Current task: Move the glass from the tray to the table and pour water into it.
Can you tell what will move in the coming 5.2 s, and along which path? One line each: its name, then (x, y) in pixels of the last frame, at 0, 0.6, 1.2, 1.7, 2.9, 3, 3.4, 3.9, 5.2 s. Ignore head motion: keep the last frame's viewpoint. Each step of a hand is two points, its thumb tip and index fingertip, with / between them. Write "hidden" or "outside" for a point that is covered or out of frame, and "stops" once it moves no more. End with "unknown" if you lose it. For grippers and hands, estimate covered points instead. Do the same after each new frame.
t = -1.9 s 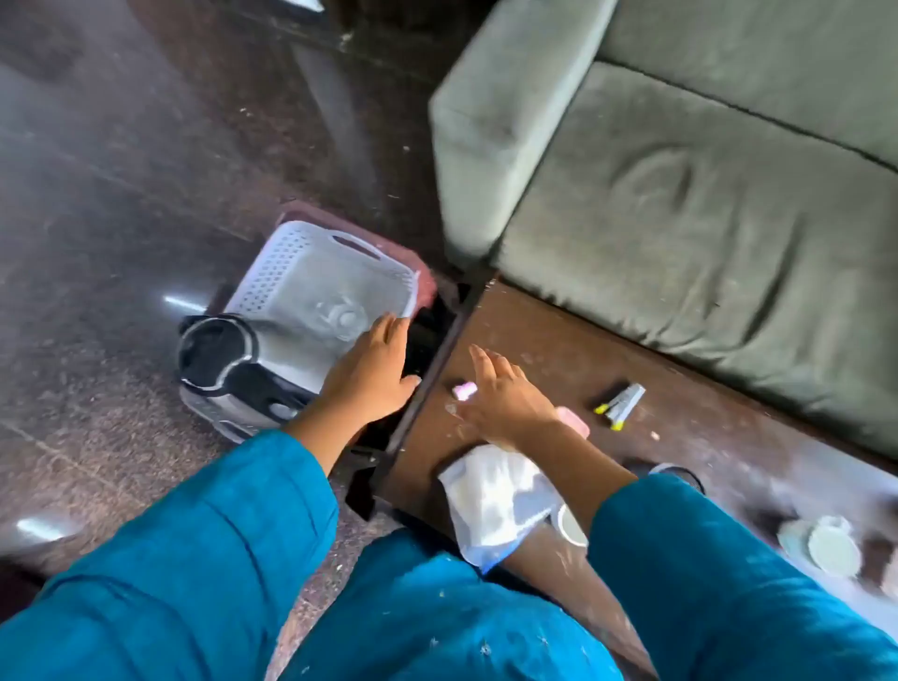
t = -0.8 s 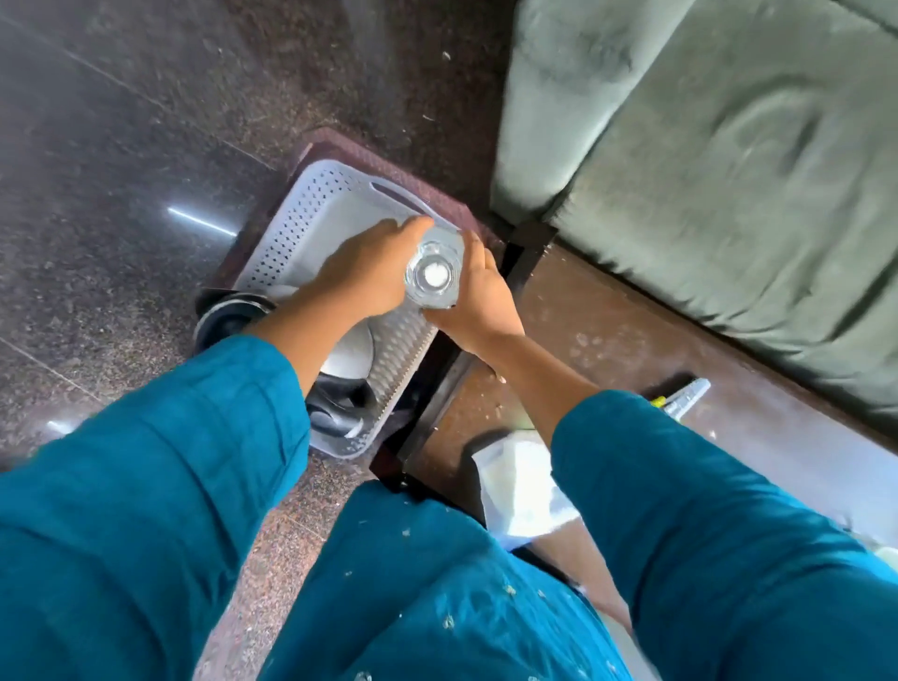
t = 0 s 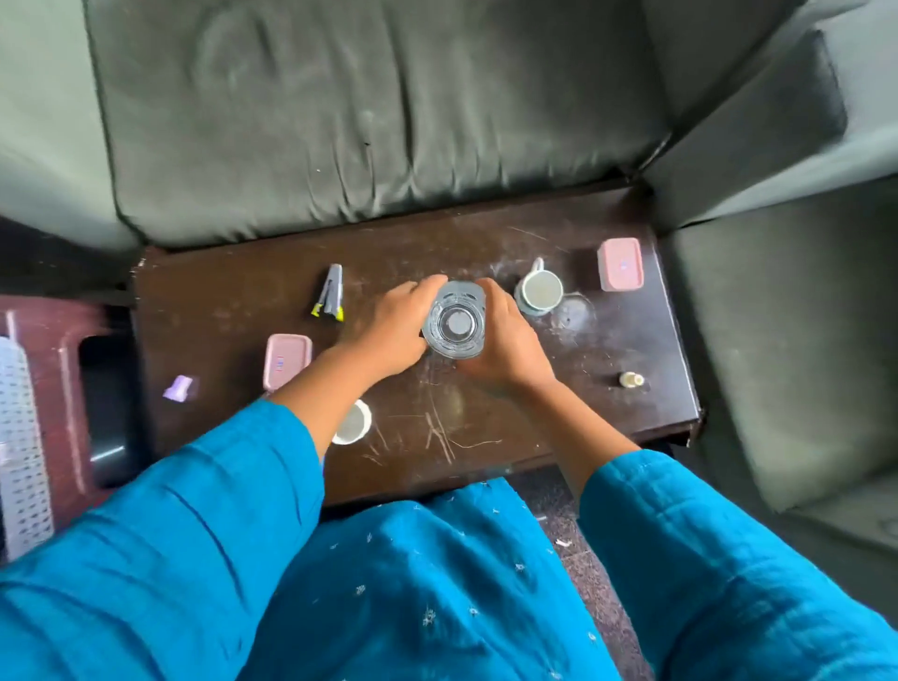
clear drinking glass: (457, 322) (479, 356) (465, 353) (465, 353) (465, 353) (465, 353) (465, 353) (465, 353) (481, 356)
steel kettle with black lid: outside outside outside outside outside outside outside (396, 389) (555, 420)
left hand: (424, 334)/(442, 275) (453, 385)/(457, 325) (419, 369)/(413, 316) (12, 431)/outside outside outside outside (400, 438)/(349, 323) (482, 389)/(458, 336)
right hand: (442, 348)/(471, 290) (474, 382)/(493, 330) (416, 381)/(456, 287) (16, 433)/outside outside outside outside (452, 482)/(444, 478) (587, 475)/(597, 467)

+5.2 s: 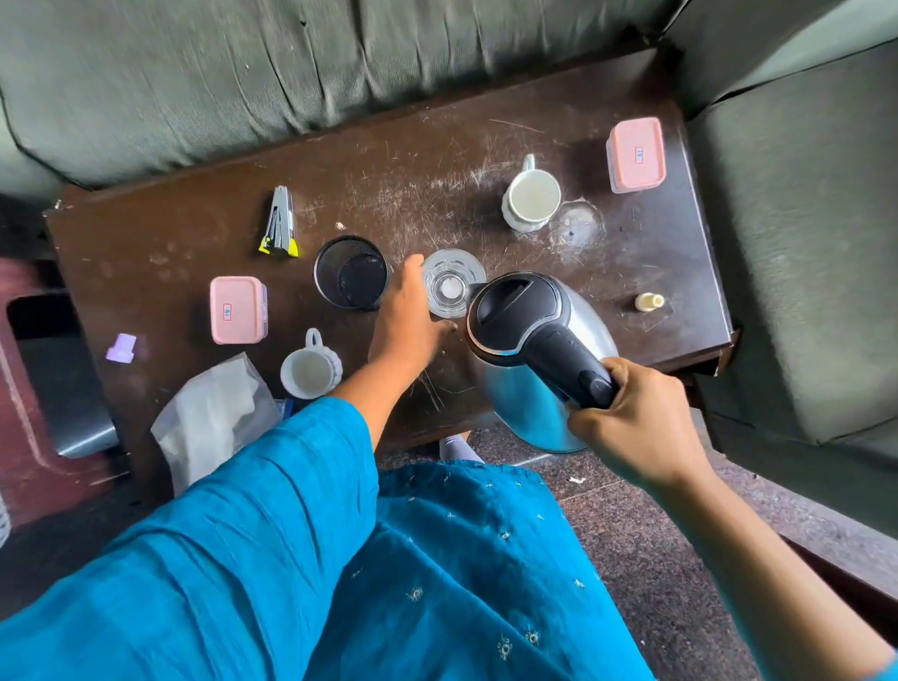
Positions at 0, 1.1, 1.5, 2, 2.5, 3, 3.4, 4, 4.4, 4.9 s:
steel kettle with black lid: (540, 354) (527, 368) (524, 365) (527, 367) (529, 369) (529, 368) (527, 362) (530, 365) (541, 354) (523, 297)
left hand: (456, 323)/(421, 259) (443, 316)/(420, 272) (438, 318)/(417, 275) (429, 313)/(410, 269) (435, 311)/(423, 275) (434, 314)/(419, 266) (428, 308)/(418, 265) (431, 310)/(413, 264) (456, 299)/(439, 275) (391, 256)/(389, 236)
right hand: (582, 420)/(594, 410) (531, 381)/(548, 377) (522, 368)/(539, 364) (515, 362)/(540, 364) (519, 365)/(537, 361) (510, 365)/(533, 362) (505, 359)/(531, 357) (494, 364)/(533, 371) (532, 407)/(555, 397) (563, 464)/(563, 431)

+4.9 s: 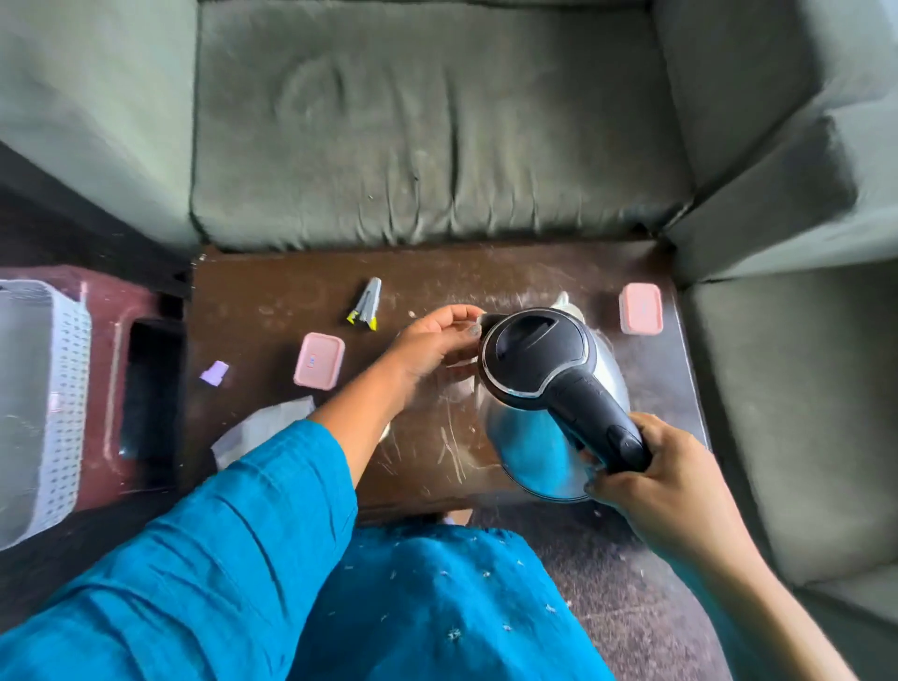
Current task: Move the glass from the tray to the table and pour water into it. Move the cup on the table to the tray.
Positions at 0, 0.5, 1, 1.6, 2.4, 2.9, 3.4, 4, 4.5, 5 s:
clear drinking glass: hidden hidden hidden hidden (491, 366) (491, 366) (486, 368) (485, 345) stops
steel kettle with black lid: (547, 390) (201, 312) outside outside outside stops
left hand: (480, 336)/(485, 323) outside outside outside (203, 355)/(204, 331) (411, 381)/(408, 357) (436, 379)/(433, 360) (387, 381)/(388, 364) (317, 419)/(313, 398) (347, 445)/(345, 399)
right hand: (591, 490)/(596, 461) (159, 429)/(151, 386) outside outside (220, 372)/(273, 345) (462, 409)/(497, 381) (481, 393)/(488, 338) (468, 368)/(492, 309) (359, 414)/(362, 388) (357, 447)/(352, 393)

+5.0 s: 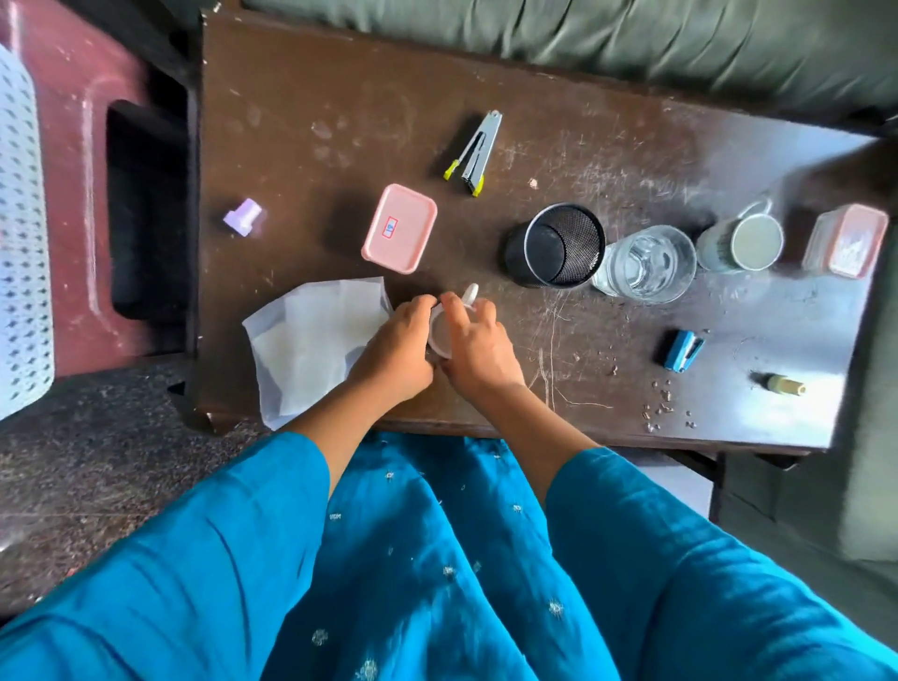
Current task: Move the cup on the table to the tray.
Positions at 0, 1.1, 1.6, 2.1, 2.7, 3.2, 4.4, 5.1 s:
white cup: (449, 326) (716, 271) (687, 214) (296, 36) outside outside outside outside
white cup: (744, 243) (746, 245) (760, 209) outside outside outside outside outside
left hand: (433, 359)/(437, 297) (722, 319)/(723, 237) (695, 258)/(691, 174) (347, 126)/outside outside outside outside (700, 281)/(733, 220)
right hand: (441, 361)/(445, 290) (720, 279)/(771, 210) (739, 233)/(788, 167) (372, 8)/outside outside outside outside (721, 269)/(773, 232)

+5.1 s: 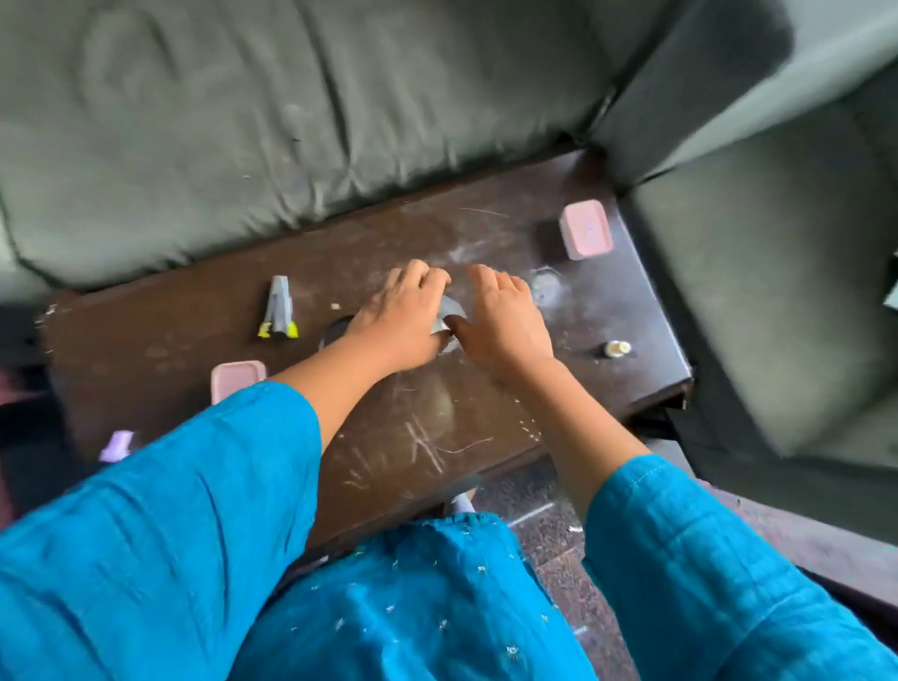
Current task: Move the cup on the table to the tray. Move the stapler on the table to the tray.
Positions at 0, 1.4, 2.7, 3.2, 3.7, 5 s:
pink lidded box: (237, 381) (237, 381) outside outside outside outside
pink lidded box: (585, 229) (382, 195) outside outside outside outside
left hand: (444, 330)/(442, 281) (378, 284)/(353, 247) outside outside outside outside
right hand: (451, 316)/(472, 275) (370, 228)/(356, 214) outside outside outside outside

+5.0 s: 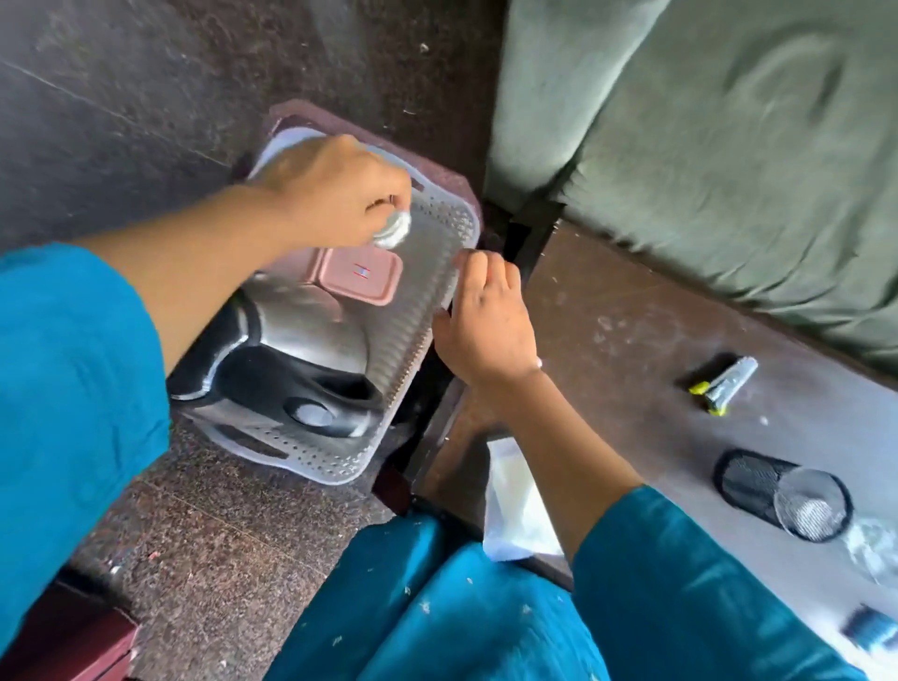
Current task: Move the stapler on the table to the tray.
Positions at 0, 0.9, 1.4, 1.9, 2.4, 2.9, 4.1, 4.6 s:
small blue stapler: (870, 628) outside outside outside outside (807, 370) hidden (412, 277)
grey and yellow stapler: (724, 385) (724, 385) (724, 385) (724, 385) (728, 386) (644, 316) (427, 272) (414, 277)
left hand: (382, 201)/(402, 201) outside outside outside (728, 446)/(730, 414) (646, 358)/(655, 355) (418, 304)/(419, 299) (421, 302)/(424, 297)
right hand: (453, 306)/(461, 267) outside (859, 647)/(878, 618) outside (839, 461)/(857, 429) (725, 368)/(714, 334) (455, 240)/(444, 234) (447, 244)/(442, 245)

